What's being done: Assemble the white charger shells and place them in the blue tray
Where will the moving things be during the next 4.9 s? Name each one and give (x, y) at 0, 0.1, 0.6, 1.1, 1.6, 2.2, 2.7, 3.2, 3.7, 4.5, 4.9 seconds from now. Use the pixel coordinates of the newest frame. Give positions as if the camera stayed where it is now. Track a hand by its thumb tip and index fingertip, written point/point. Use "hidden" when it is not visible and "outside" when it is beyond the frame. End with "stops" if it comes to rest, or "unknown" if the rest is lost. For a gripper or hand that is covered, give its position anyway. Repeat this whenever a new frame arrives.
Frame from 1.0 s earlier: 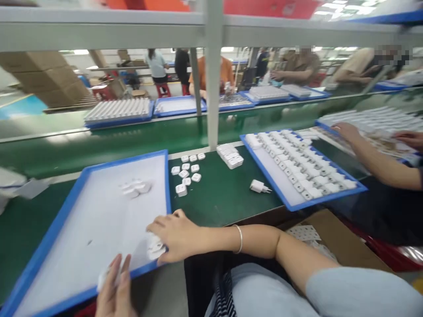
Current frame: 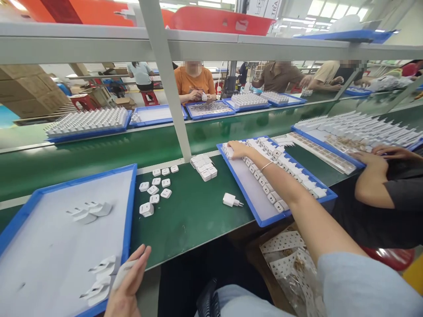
pair of white chargers: (228, 151) (228, 150) (228, 143) (178, 260) (180, 296) (180, 310) (181, 311) (186, 308) (186, 308) (175, 309) (176, 311)
stack of white charger caps: (125, 272) (134, 265) (151, 250) (166, 247) (177, 267) (179, 273) (179, 274) (182, 271) (183, 273) (175, 276) (173, 278)
white charger cap: hidden hidden hidden hidden hidden (190, 286) (187, 304) (190, 301) (191, 302) hidden hidden
right hand: (227, 153)/(226, 148) (227, 153)/(226, 148) (224, 153)/(225, 140) (186, 275)/(180, 246) (183, 271)/(183, 259) (190, 283)/(187, 282) (185, 308)/(180, 303) (187, 309)/(191, 296) (188, 310)/(193, 276) outside outside

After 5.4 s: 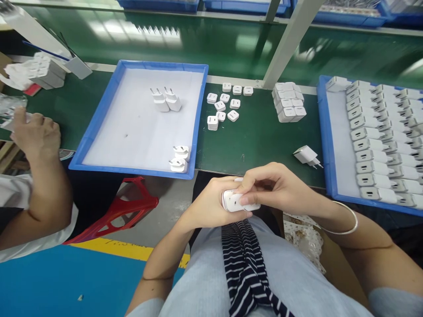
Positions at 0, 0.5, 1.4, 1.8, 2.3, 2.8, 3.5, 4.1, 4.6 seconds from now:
pair of white chargers: (238, 201) (238, 200) (238, 201) (240, 202) (240, 203) (232, 212) (164, 166) (161, 149) (161, 149)
stack of white charger caps: (239, 180) (238, 179) hidden hidden (238, 180) (232, 185) (104, 163) hidden hidden
left hand: (256, 216)/(254, 205) (255, 215)/(254, 205) (251, 212)/(249, 200) (252, 212)/(253, 202) (253, 213)/(258, 196) (255, 231)/(264, 193) (93, 173)/(114, 147) (130, 138)/(150, 135) unknown
right hand: (237, 204)/(245, 205) (237, 201)/(245, 202) (234, 201)/(234, 198) (234, 202)/(238, 199) (238, 189)/(244, 172) (251, 201)/(228, 198) (161, 173)/(156, 151) (298, 82)/(299, 53) (323, 76)/(326, 69)

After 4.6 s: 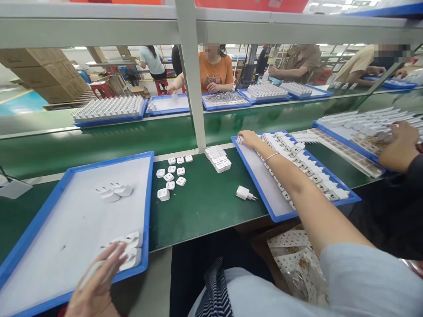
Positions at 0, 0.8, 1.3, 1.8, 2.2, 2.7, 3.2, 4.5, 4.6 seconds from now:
pair of white chargers: hidden (259, 167) (259, 167) (257, 164) (259, 169) (259, 166) (234, 193) (211, 270) (209, 261)
stack of white charger caps: hidden (180, 241) (180, 249) (185, 244) (190, 239) (198, 234) (205, 202) (201, 242) (199, 238)
white charger cap: hidden hidden hidden hidden hidden hidden hidden (206, 233) (208, 222)
right hand: (236, 140)/(236, 136) (256, 157)/(252, 149) (245, 136)/(247, 133) (252, 164)/(249, 159) (264, 179)/(249, 159) (260, 177)/(251, 160) (230, 209)/(234, 179) (207, 230)/(207, 235) (213, 222)/(212, 228)

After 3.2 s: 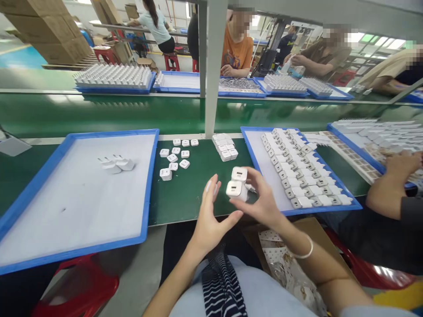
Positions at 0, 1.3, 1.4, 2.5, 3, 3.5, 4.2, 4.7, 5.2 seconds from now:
pair of white chargers: (237, 182) (205, 251) (205, 242) (208, 246) (211, 249) (210, 248) (208, 255) (209, 249) (211, 248)
stack of white charger caps: (208, 186) (200, 224) (199, 220) (201, 222) (204, 224) (205, 224) (206, 227) (198, 225) hidden
white charger cap: hidden (207, 216) (211, 206) (212, 240) (214, 244) (215, 244) hidden hidden hidden
left hand: (237, 212)/(217, 179) (215, 273)/(218, 236) (215, 261)/(216, 229) (218, 255)/(220, 231) (219, 256)/(224, 232) (220, 257)/(225, 233) (220, 269)/(223, 238) (220, 259)/(214, 249) (221, 260)/(218, 246)
right hand: (232, 197)/(241, 168) (209, 214)/(207, 218) (216, 206)/(214, 212) (212, 241)/(206, 231) (214, 245)/(215, 223) (218, 241)/(215, 221) (208, 232)/(205, 222) (201, 249)/(192, 245) (198, 253)/(188, 249)

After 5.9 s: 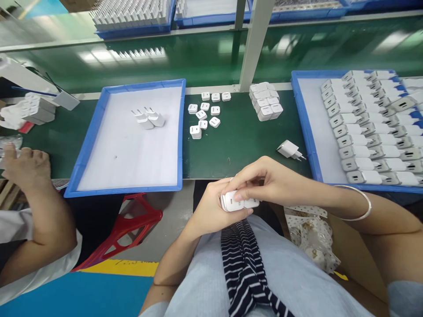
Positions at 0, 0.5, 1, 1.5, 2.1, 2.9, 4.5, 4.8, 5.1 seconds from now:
pair of white chargers: (239, 200) (241, 200) (242, 202) (239, 202) (219, 212) (157, 169) (157, 165) stops
pair of white chargers: hidden hidden hidden hidden hidden hidden (329, 79) (327, 62) (264, 148)
stack of white charger caps: hidden (234, 180) (237, 180) (240, 180) (218, 187) (88, 203) hidden (213, 145) (243, 137)
left hand: (254, 212)/(249, 201) (255, 211)/(249, 205) (255, 211)/(250, 206) (254, 216)/(254, 199) (245, 226)/(244, 190) (140, 210)/(107, 191) unknown
right hand: (233, 202)/(221, 199) (235, 200)/(229, 187) (237, 201)/(234, 190) (243, 184)/(246, 171) (256, 181)/(243, 168) (162, 186)/(155, 156) (317, 75)/(319, 74) (318, 69)/(326, 49) (260, 159)/(269, 132)

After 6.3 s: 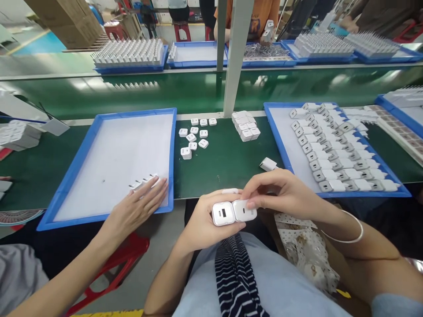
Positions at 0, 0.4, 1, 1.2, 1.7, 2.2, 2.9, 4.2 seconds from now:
white charger cap: hidden hidden hidden hidden hidden (235, 192) (228, 217) (228, 217)
left hand: (246, 227)/(247, 202) (247, 224)/(248, 202) (247, 227)/(252, 206) (247, 227)/(253, 206) (245, 233)/(248, 206) (245, 235)/(249, 210) (248, 230)/(245, 216) (245, 229)/(242, 223)
right hand: (246, 207)/(244, 206) (243, 209)/(244, 207) (245, 217)/(251, 203) (244, 216)/(252, 203) (241, 204)/(242, 191) (238, 196)/(239, 194) (229, 217)/(231, 217) (227, 217)/(229, 202)

